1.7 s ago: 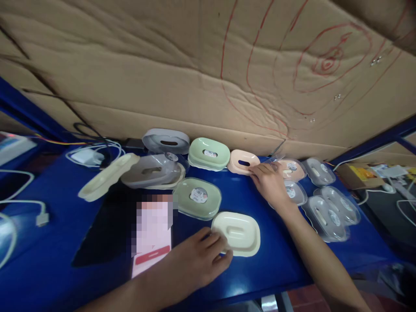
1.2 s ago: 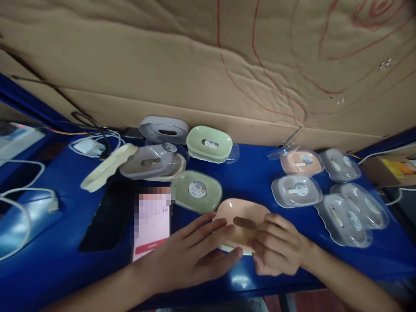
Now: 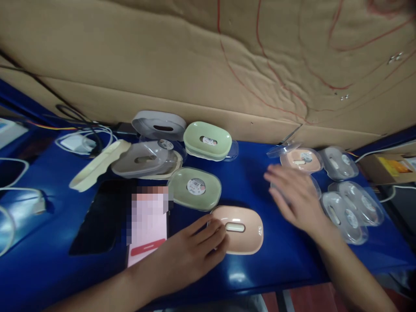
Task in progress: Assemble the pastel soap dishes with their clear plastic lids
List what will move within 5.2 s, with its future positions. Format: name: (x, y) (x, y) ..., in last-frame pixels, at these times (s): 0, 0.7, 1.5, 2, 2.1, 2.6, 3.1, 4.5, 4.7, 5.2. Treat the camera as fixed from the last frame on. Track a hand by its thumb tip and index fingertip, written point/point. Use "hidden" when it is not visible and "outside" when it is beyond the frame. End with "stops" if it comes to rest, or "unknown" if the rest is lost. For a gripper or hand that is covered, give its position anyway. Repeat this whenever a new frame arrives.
peach slotted soap dish tray: (236, 229) (236, 238) (235, 235) (235, 236) (234, 236) (235, 231) (233, 219) (255, 180) (266, 155) (266, 155)
clear plastic lid with sticker: (283, 150) (281, 174) (255, 279) (245, 250) (241, 245) (235, 229) (234, 219) (255, 177) (267, 152) (267, 152)
left hand: (217, 250)/(228, 241) (221, 255)/(232, 251) (222, 280)/(239, 273) (225, 264)/(226, 249) (226, 266)/(222, 252) (219, 252)/(227, 244) (215, 245)/(229, 238) (209, 238)/(229, 231) (211, 241)/(227, 233) (195, 200)/(199, 190)
right hand: (268, 196)/(261, 182) (301, 175)/(296, 153) (242, 235)/(227, 230) (242, 235)/(228, 217) (241, 253)/(228, 225) (245, 258)/(236, 232) (242, 249)/(231, 220) (268, 194)/(267, 173) (279, 185)/(284, 165) (292, 185)/(294, 183)

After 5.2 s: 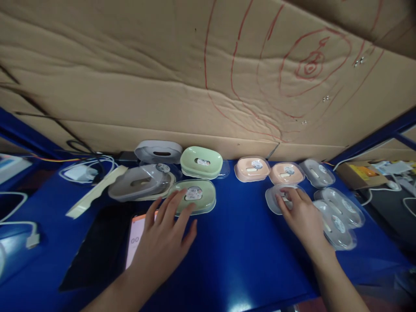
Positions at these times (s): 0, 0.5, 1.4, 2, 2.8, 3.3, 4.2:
green soap dish with clear lid: (193, 197) (212, 211) (286, 166) stops
green slotted soap dish tray: (202, 161) (202, 161) (202, 161) (202, 159) (218, 223) (217, 221) (219, 228)
cream soap dish base: hidden (198, 172) (198, 172) (198, 172) (198, 172) (198, 172) (222, 200)
left hand: (192, 216)/(195, 206) (202, 232)/(215, 219) (208, 253)/(218, 244) (201, 237)/(207, 230) (210, 243)/(211, 233) (209, 242)/(210, 231) (204, 257)/(211, 248)
right hand: (279, 195)/(281, 194) (258, 212)/(250, 197) (282, 171)/(287, 155) (211, 173)/(205, 168) (216, 188)/(210, 172) (222, 169)/(221, 163) (236, 222)/(233, 220)

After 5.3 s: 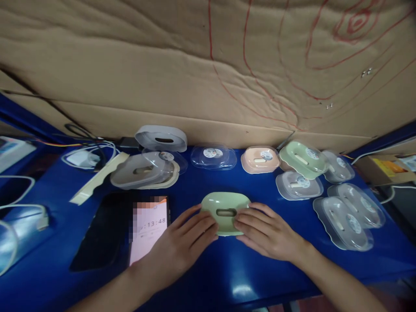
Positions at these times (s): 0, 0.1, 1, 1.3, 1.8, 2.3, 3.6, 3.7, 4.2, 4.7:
green slotted soap dish tray: (226, 213) (226, 213) (218, 220) (215, 222) (213, 222) (216, 220) stops
clear plastic lid with sticker: (213, 157) (213, 157) (207, 157) (208, 156) (222, 207) (221, 217) (219, 215) stops
left hand: (213, 235)/(220, 231) (213, 236)/(220, 232) (217, 242)/(213, 241) (211, 236)/(216, 232) (207, 229)/(215, 217) (211, 234)/(214, 224) (204, 233)/(213, 231) stops
right hand: (239, 235)/(234, 225) (238, 235)/(233, 224) (218, 175)/(214, 154) (217, 170)/(213, 154) (241, 225)/(234, 208) (239, 236)/(230, 215) (240, 231)/(225, 224) stops

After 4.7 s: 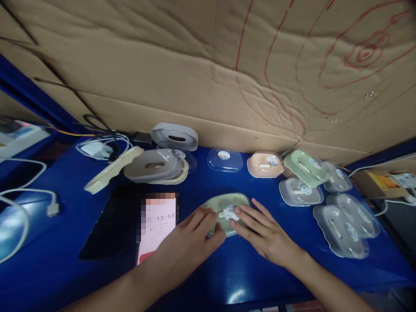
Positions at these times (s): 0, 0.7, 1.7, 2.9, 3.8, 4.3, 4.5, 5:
green slotted soap dish tray: (227, 214) (228, 214) (273, 162) stops
clear plastic lid with sticker: (228, 212) (229, 212) (274, 159) stops
gray slotted soap dish tray: (153, 166) (153, 166) (153, 166) (166, 166) (172, 159) (180, 177) (191, 185) (220, 239)
cream soap dish base: (177, 177) (177, 177) (177, 177) (177, 177) (177, 177) (206, 217) (221, 257) (243, 284)
clear plastic lid with sticker: (177, 159) (177, 159) (177, 159) (203, 173) (220, 184) (228, 189) stops
left hand: (210, 232)/(218, 230) (219, 232)/(218, 229) (218, 230)/(221, 226) (175, 183)/(184, 165) (185, 183)/(186, 176) (192, 203)/(195, 200) (207, 205)/(212, 198) (239, 276)/(235, 259)
right hand: (247, 230)/(230, 224) (246, 229)/(235, 215) (275, 175)/(283, 156) (201, 194)/(201, 172) (210, 201)/(203, 185) (222, 227)/(216, 218) (247, 276)/(237, 267) (243, 275)/(242, 262)

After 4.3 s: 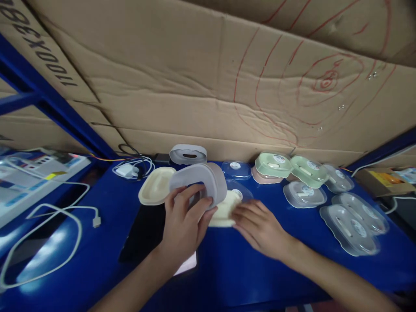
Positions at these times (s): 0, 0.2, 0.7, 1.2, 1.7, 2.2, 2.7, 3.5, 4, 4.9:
gray slotted soap dish tray: (198, 185) (206, 192) (234, 238) (244, 245) (242, 247) (243, 242) (238, 235) (238, 229) (240, 229) (239, 217)
cream soap dish base: (223, 209) (237, 242) (256, 256) hidden hidden hidden hidden hidden hidden hidden
clear plastic lid with sticker: (239, 191) (239, 191) (239, 191) (239, 191) (239, 191) (239, 191) (239, 191) (238, 219) (240, 221) (244, 217)
left hand: (210, 203)/(212, 201) (221, 207)/(225, 201) (254, 266)/(249, 253) (243, 263)/(243, 265) (245, 269)/(246, 268) (244, 260)/(243, 261) (238, 258)/(236, 258) (235, 242)/(247, 243) (238, 251)/(241, 222) unknown
right hand: (235, 226)/(229, 219) (261, 270)/(252, 263) (258, 268)/(256, 256) (264, 275)/(265, 274) (257, 272)/(254, 272) (255, 266)/(259, 271) (258, 260)/(251, 250) (247, 244)/(242, 224) (240, 251)/(234, 232) (241, 230)/(232, 220)

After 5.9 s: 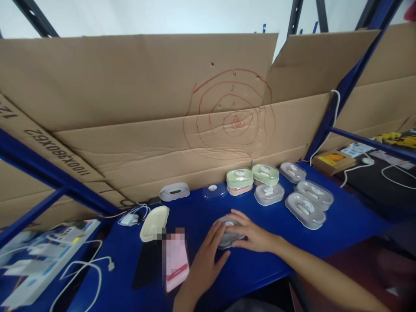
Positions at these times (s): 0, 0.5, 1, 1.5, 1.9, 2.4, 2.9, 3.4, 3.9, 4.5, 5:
gray slotted soap dish tray: (229, 232) (233, 228) (252, 215) (254, 213) (254, 214) (258, 215) stops
clear plastic lid with sticker: (229, 228) (233, 224) (252, 212) (254, 210) (253, 211) (259, 213) stops
cream soap dish base: (155, 223) (155, 223) (160, 217) (161, 215) (181, 217) (195, 216) (199, 220) (212, 233) (212, 242) (216, 242) hidden
gray slotted soap dish tray: (174, 192) (174, 192) (174, 192) (174, 192) (174, 192) (174, 192) (174, 192) (177, 191) (209, 219) (213, 225) (215, 225)
left hand: (225, 249)/(225, 224) (192, 219)/(192, 207) (168, 222)/(163, 214) (169, 221)/(163, 214) (184, 221)/(182, 216) (198, 224)/(197, 220) (201, 231)/(203, 224) (171, 201)/(166, 188) (187, 227)/(193, 220) (208, 247)/(210, 237) (209, 243)/(212, 236)
right hand: (234, 245)/(224, 229) (239, 241)/(232, 221) (255, 224)/(252, 207) (257, 222)/(257, 204) (258, 225)/(256, 206) (238, 231)/(230, 215) (212, 216)/(207, 205) (220, 238)/(215, 228) (222, 243)/(216, 218) (224, 239)/(216, 232) (223, 241)/(217, 232)

